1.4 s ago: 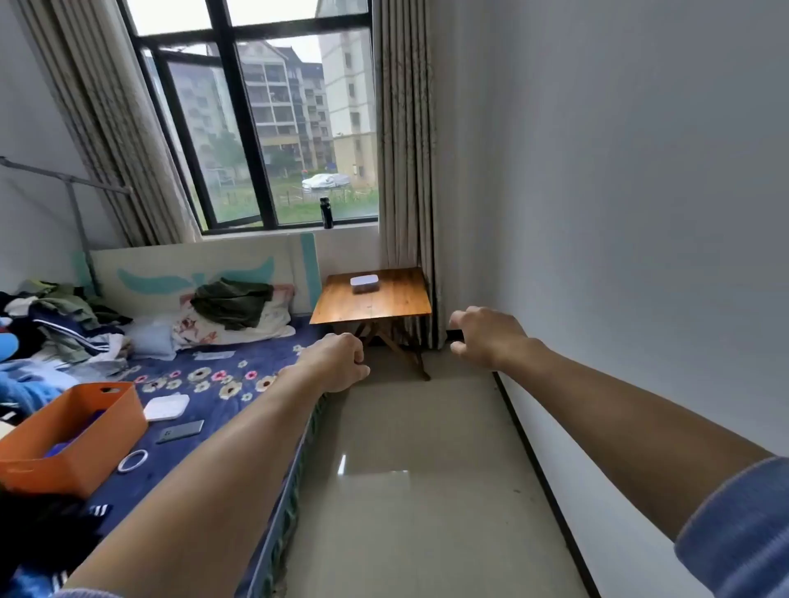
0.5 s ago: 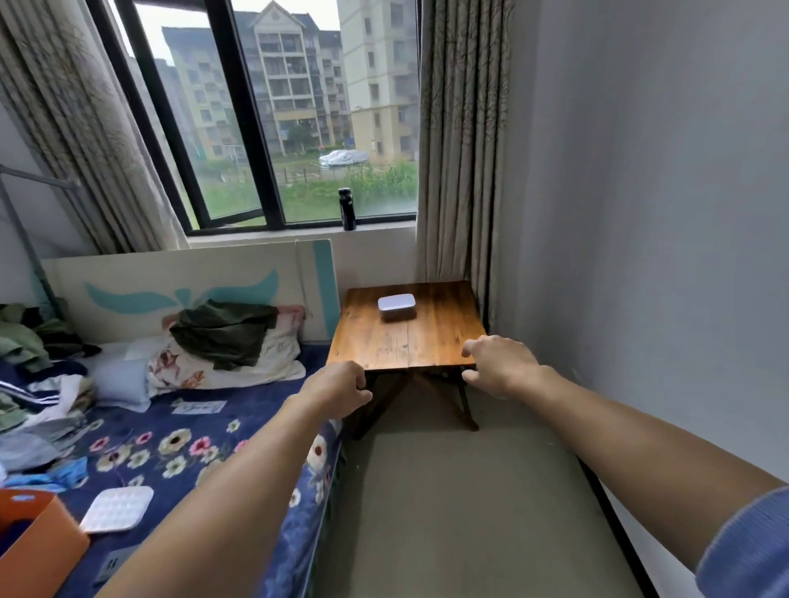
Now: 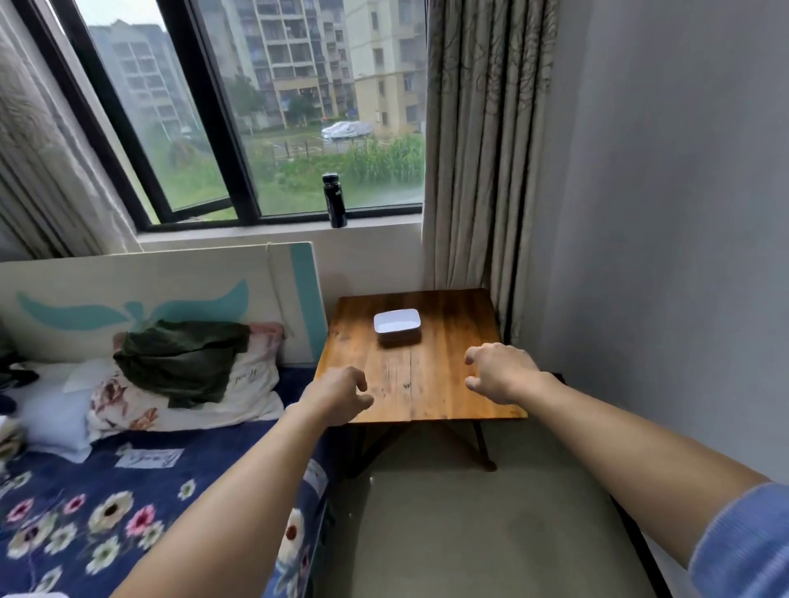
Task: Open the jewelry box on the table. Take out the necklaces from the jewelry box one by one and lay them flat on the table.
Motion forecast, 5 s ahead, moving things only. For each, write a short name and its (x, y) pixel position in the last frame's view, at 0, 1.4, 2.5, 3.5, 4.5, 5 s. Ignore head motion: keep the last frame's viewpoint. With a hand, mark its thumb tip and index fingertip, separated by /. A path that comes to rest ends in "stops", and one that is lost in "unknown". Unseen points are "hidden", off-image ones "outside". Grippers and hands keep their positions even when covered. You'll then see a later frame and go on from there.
left hand: (375, 395)/(365, 387) (383, 318)/(380, 322) (379, 325)/(376, 320) (369, 333)/(373, 336) (350, 348)/(348, 343) (354, 331)/(356, 331)
right hand: (464, 374)/(465, 359) (416, 312)/(420, 313) (411, 326)/(413, 318) (412, 306)/(415, 307) (380, 329)/(387, 327) (392, 313)/(388, 317)

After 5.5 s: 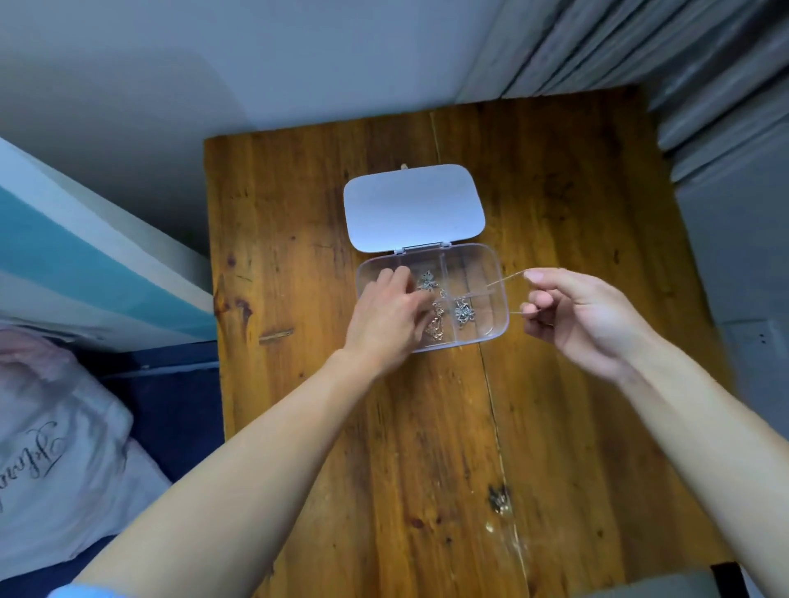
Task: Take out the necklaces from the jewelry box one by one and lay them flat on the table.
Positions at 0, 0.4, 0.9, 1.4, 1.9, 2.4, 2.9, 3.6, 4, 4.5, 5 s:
silver necklace with ornate bluish pendant: (483, 296) (485, 279) (400, 356) (347, 365) (384, 297) (321, 404) (323, 478) (325, 486) stops
left hand: (434, 310)/(428, 298) (418, 299)/(423, 312) (326, 479)/(342, 476) (362, 379)/(349, 348) (367, 342)/(361, 345) (308, 491)/(312, 481) (332, 547)/(326, 565) (344, 350)/(345, 359) (359, 269)/(356, 293) (361, 271)/(357, 286) (362, 270)/(358, 285)
right hand: (526, 274)/(530, 280) (576, 234)/(585, 242) (371, 300)/(367, 310) (320, 282)/(320, 290) (396, 237)/(395, 241) (323, 344)/(328, 354) (298, 391)/(302, 386) (382, 336)/(391, 330) (382, 332)/(392, 322) (385, 324)/(393, 314) (388, 323)/(386, 321)

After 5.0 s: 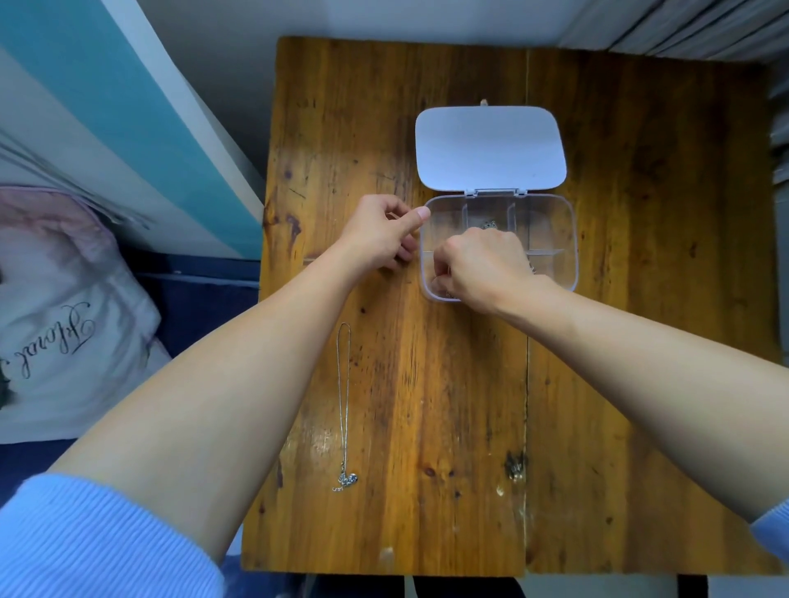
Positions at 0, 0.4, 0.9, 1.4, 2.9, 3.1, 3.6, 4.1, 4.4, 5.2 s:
gold necklace with red heart pendant: (436, 284) (454, 282) (505, 276) (547, 338) (395, 400) (401, 424) stops
rose-gold necklace with white flower pendant: (491, 276) (491, 276) (491, 276) (491, 276) (491, 276) (491, 276) (487, 273) (485, 281) (485, 280) (575, 294)
left hand: (427, 206)/(418, 223) (427, 207)/(416, 223) (422, 207)/(414, 209) (498, 309)/(493, 297) (399, 306)/(390, 301) (413, 230)/(403, 237) (428, 228)/(416, 232) (427, 229)/(414, 233) (426, 230)/(415, 236) (537, 290)/(546, 280)
right hand: (440, 270)/(437, 268) (453, 254)/(462, 264) (546, 261)/(537, 269) (571, 364)/(575, 354) (386, 466)/(407, 460) (497, 328)/(505, 332) (479, 284)/(482, 273) (492, 265)/(505, 255) (494, 260)/(498, 267) (598, 298)/(594, 299)

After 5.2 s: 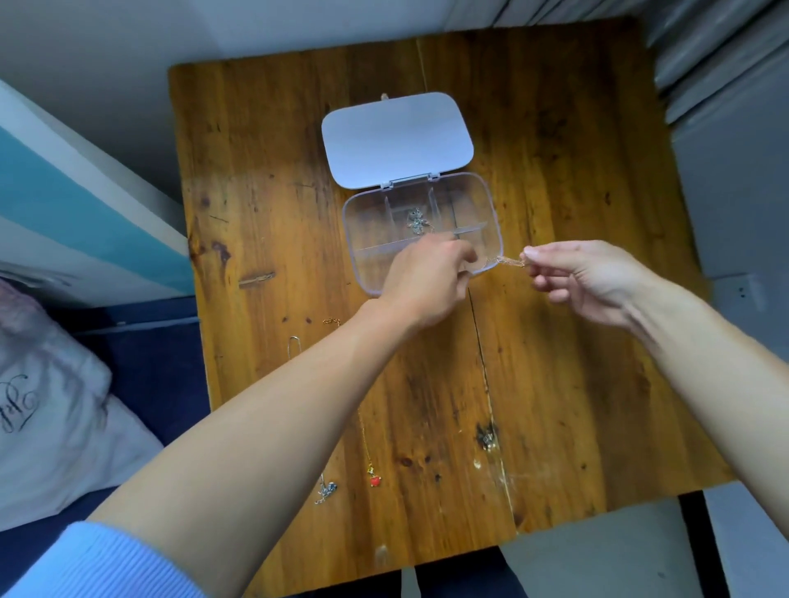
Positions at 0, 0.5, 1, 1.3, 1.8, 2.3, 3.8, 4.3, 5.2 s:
rose-gold necklace with white flower pendant: (503, 261) (523, 258) (481, 246) (444, 248) (452, 275) (469, 340) (402, 390) (407, 408) (407, 408)
left hand: (465, 265)/(474, 254) (507, 257)/(488, 263) (445, 235)/(444, 227) (392, 244)/(398, 230) (404, 272)/(411, 269) (445, 334)/(450, 323) (389, 313)/(379, 313) (359, 242)/(352, 246) (359, 247)/(349, 254)
right hand: (520, 260)/(519, 262) (543, 247)/(535, 257) (513, 249)/(504, 254) (486, 245)/(486, 245) (489, 289)/(483, 270) (482, 351)/(502, 362) (415, 463)/(430, 475) (475, 237)/(472, 239) (462, 222)/(457, 221)

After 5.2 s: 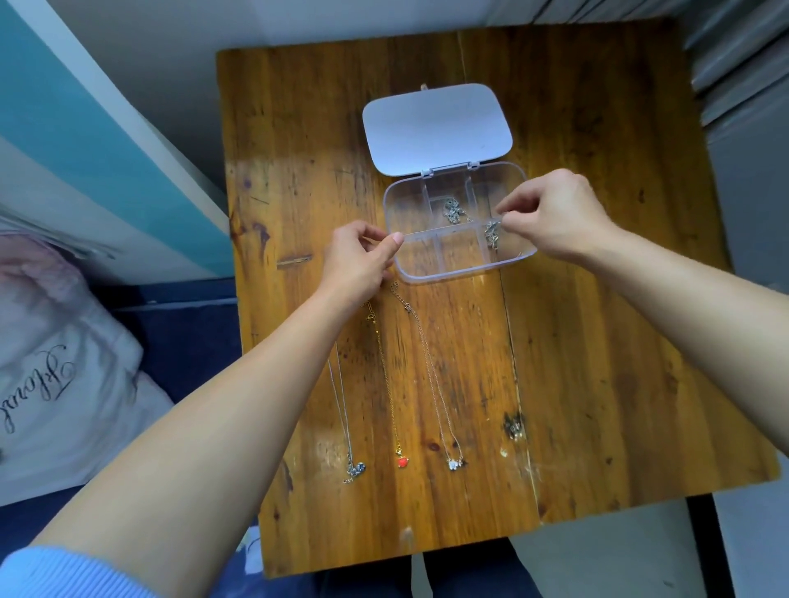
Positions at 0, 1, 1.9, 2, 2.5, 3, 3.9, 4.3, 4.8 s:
silver necklace with round pendant: (493, 233) (624, 235) (489, 378) stops
thin silver chain necklace: (452, 211) (452, 211) (452, 211) (452, 211) (452, 211) (450, 211) (446, 211) (459, 190) (541, 214)
left hand: (399, 232)/(388, 239) (550, 224)/(537, 248) (461, 299)/(451, 296) (463, 297)/(450, 293) (420, 232)/(398, 217) (396, 222)/(384, 216) (396, 222)/(383, 211) (397, 222)/(380, 211) (496, 214)/(492, 206)
right hand: (502, 211)/(496, 210) (695, 250)/(686, 249) (506, 449)/(516, 458) (504, 447)/(514, 453) (544, 243)/(540, 250) (463, 187)/(457, 192) (465, 197)/(460, 198) (481, 171)/(476, 183) (582, 193)/(574, 198)

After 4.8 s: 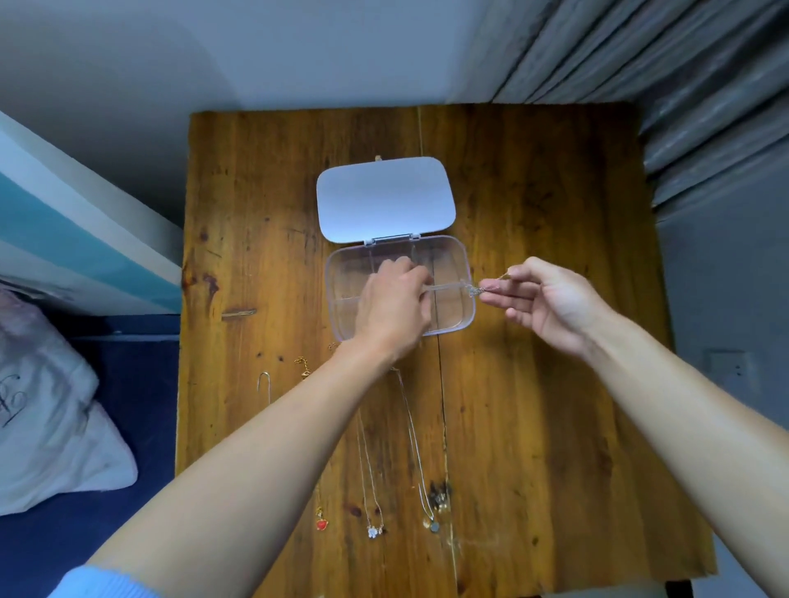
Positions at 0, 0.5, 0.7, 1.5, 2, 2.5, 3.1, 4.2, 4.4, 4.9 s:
thin silver chain necklace: (472, 290) (531, 366) (539, 369) (559, 388) (544, 385) (524, 384) (532, 394) (514, 397) (520, 398) (499, 423)
left hand: (428, 287)/(429, 277) (472, 315)/(477, 297) (483, 330)/(489, 318) (562, 388)/(558, 371) (538, 381)/(533, 383) (511, 379)/(512, 367) (503, 379)/(495, 378) (470, 377)/(468, 381) (464, 380)/(463, 376) (440, 481)/(446, 482)
right hand: (509, 275)/(500, 280) (555, 360)/(549, 360) (566, 360)/(567, 355) (577, 400)/(582, 396) (557, 395)/(555, 373) (541, 391)/(546, 386) (574, 390)/(575, 399) (544, 406)/(549, 408) (557, 401)/(562, 410) (545, 365)/(544, 354)

